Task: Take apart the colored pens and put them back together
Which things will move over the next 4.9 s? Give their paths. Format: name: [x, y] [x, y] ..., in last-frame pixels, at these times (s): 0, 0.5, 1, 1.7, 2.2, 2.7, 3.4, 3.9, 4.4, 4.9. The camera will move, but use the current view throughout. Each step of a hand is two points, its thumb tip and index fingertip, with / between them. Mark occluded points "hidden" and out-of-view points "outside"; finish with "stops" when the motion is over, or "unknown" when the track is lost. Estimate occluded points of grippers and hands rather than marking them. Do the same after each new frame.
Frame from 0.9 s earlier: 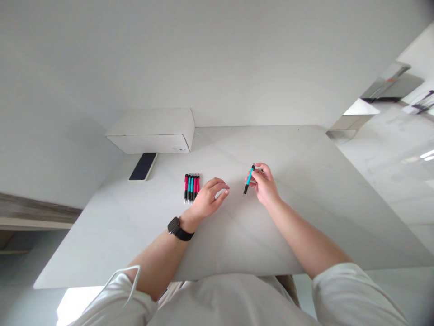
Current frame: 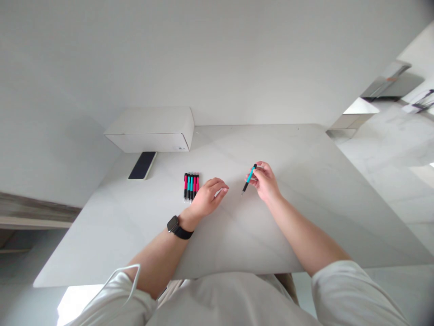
teal pen: [250, 177] [251, 176] [252, 175] [283, 166] [277, 181] [270, 181] [268, 177] stops
pink pen barrel: [198, 183] [198, 183] [198, 183] [198, 183] [198, 183] [198, 183] hidden hidden [218, 195] [229, 183]
left hand: [227, 191]/[230, 190] [227, 191]/[230, 191] [227, 191]/[230, 191] [226, 191]/[229, 192] [227, 191]/[230, 192] [227, 192]/[230, 193] [217, 185]/[219, 182] [216, 187]/[221, 184] [222, 197]/[221, 195] [224, 189]/[223, 180]
right hand: [254, 169]/[258, 165] [255, 169]/[259, 164] [258, 167]/[263, 163] [287, 156]/[292, 151] [272, 174]/[272, 169] [272, 174]/[269, 170] [269, 169]/[267, 167] [263, 170]/[259, 169] [249, 181]/[245, 178] [241, 183]/[239, 182]

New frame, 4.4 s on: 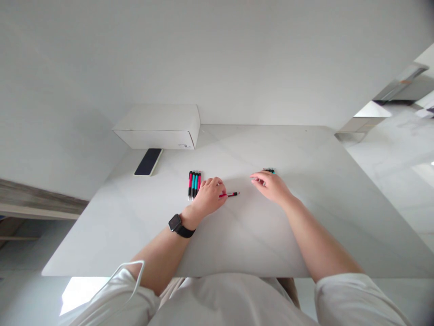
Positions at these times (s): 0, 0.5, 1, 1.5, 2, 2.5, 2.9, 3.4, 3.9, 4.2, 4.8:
pink pen barrel: [223, 195] [235, 183] [237, 182] [235, 183] [236, 182] [237, 179] [236, 180] [237, 179] [238, 178] [240, 179] [255, 170]
black pen grip section: hidden [225, 183] [226, 183] [226, 183] [227, 182] [227, 180] [226, 180] [226, 180] [226, 180] [227, 180] [219, 172]
left hand: [226, 196]/[225, 194] [229, 188]/[227, 179] [228, 184]/[226, 182] [225, 182]/[223, 183] [225, 182]/[223, 182] [225, 182]/[223, 181] [225, 182]/[222, 181] [225, 182]/[223, 181] [225, 182]/[223, 181] [225, 182]/[223, 181] [216, 174]/[215, 176]
right hand: [254, 181]/[250, 178] [246, 183]/[244, 183] [248, 180]/[246, 183] [247, 184]/[244, 183] [246, 183]/[247, 182] [246, 183]/[246, 177] [248, 181]/[246, 176] [249, 178]/[247, 182] [248, 181]/[247, 176] [249, 179]/[248, 178] [264, 168]/[263, 169]

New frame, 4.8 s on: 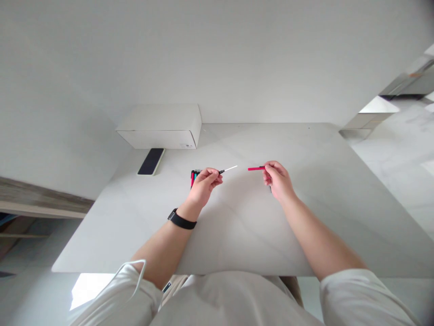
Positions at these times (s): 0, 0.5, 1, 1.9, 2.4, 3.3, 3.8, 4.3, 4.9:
pink pen barrel: [256, 168] [254, 180] [251, 182] [258, 173] [255, 189] hidden hidden [252, 190] [252, 190]
black pen grip section: [221, 171] [221, 172] [221, 172] [222, 172] [223, 172] [230, 182] [226, 187] stops
white ink refill: [231, 168] [231, 168] [231, 168] [231, 169] [232, 169] [239, 181] [237, 186] [239, 181] [239, 181]
left hand: [217, 173]/[217, 175] [217, 173]/[217, 175] [217, 173]/[217, 175] [217, 173]/[217, 175] [218, 173]/[218, 176] [231, 185]/[228, 182] [233, 190]/[233, 186] [229, 184]/[229, 183] [228, 185]/[229, 185]
right hand: [266, 166]/[265, 168] [260, 176]/[258, 177] [255, 179]/[252, 179] [263, 169]/[263, 169] [253, 178]/[253, 177] [247, 182]/[244, 183] [244, 186]/[240, 186] [251, 180]/[248, 181] [248, 178]/[248, 180]

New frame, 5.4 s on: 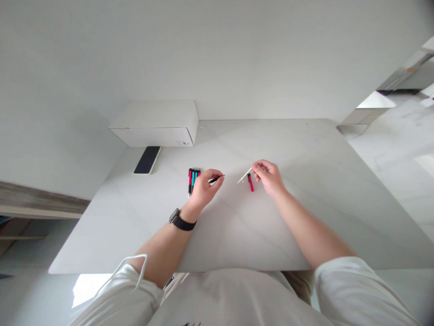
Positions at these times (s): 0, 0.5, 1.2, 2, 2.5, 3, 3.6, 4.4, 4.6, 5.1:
black pen grip section: [216, 179] [214, 177] [216, 179] [212, 175] [213, 174] [224, 184] [232, 178] stops
white ink refill: [245, 175] [235, 183] stops
silver pen tip: hidden hidden hidden hidden hidden [216, 186] [227, 178] stops
left hand: [223, 178]/[223, 176] [221, 176]/[221, 174] [224, 178]/[224, 177] [219, 173]/[216, 172] [219, 172]/[218, 172] [232, 186]/[229, 178] [227, 180]/[227, 178] stops
right hand: [254, 165]/[253, 169] [230, 171]/[237, 174] [231, 172]/[232, 174] [232, 179]/[229, 180] [231, 178]/[228, 179] [232, 182]/[233, 186] [240, 176]/[241, 182] [239, 179]/[238, 182] stops

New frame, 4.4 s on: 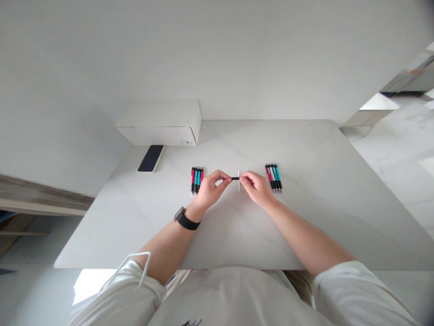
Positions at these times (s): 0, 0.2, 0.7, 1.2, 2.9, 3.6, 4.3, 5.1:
black pen grip section: [235, 178] [235, 178] [235, 179] [241, 175] [224, 181] stops
silver pen tip: [231, 178] [230, 178] [231, 179] [218, 173] [217, 180] stops
left hand: [231, 180]/[229, 180] [231, 180]/[229, 180] [231, 181]/[230, 180] [219, 174]/[220, 174] [201, 165]/[200, 158] [213, 170]/[214, 164] [233, 199]/[231, 200] [216, 179]/[217, 173]
right hand: [241, 179]/[240, 182] [240, 180]/[239, 178] [240, 181]/[239, 180] [244, 178]/[242, 175] [225, 175]/[224, 176] [237, 171]/[235, 170] [245, 206]/[243, 204] [243, 198]/[241, 198]

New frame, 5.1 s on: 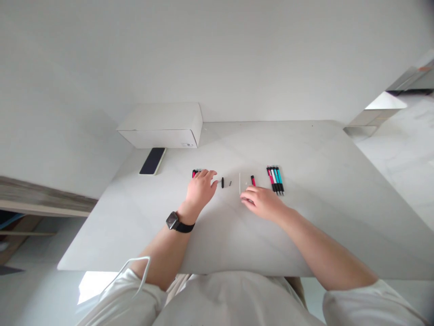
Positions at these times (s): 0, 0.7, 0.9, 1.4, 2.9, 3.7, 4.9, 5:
black pen grip section: [222, 182] [223, 182] [219, 181] [237, 174] [237, 181] stops
silver pen tip: [218, 181] [207, 166] [207, 165] [224, 174] [230, 181] stops
left hand: [217, 181]/[218, 176] [206, 167]/[207, 166] [205, 165]/[206, 164] [224, 176]/[223, 174] [231, 182]/[229, 181] [231, 183]/[230, 182] [232, 185]/[232, 183] [233, 187]/[233, 182]
right hand: [244, 201]/[242, 201] [226, 177]/[221, 180] [226, 176]/[223, 179] [243, 179]/[242, 176] [244, 184]/[242, 182] stops

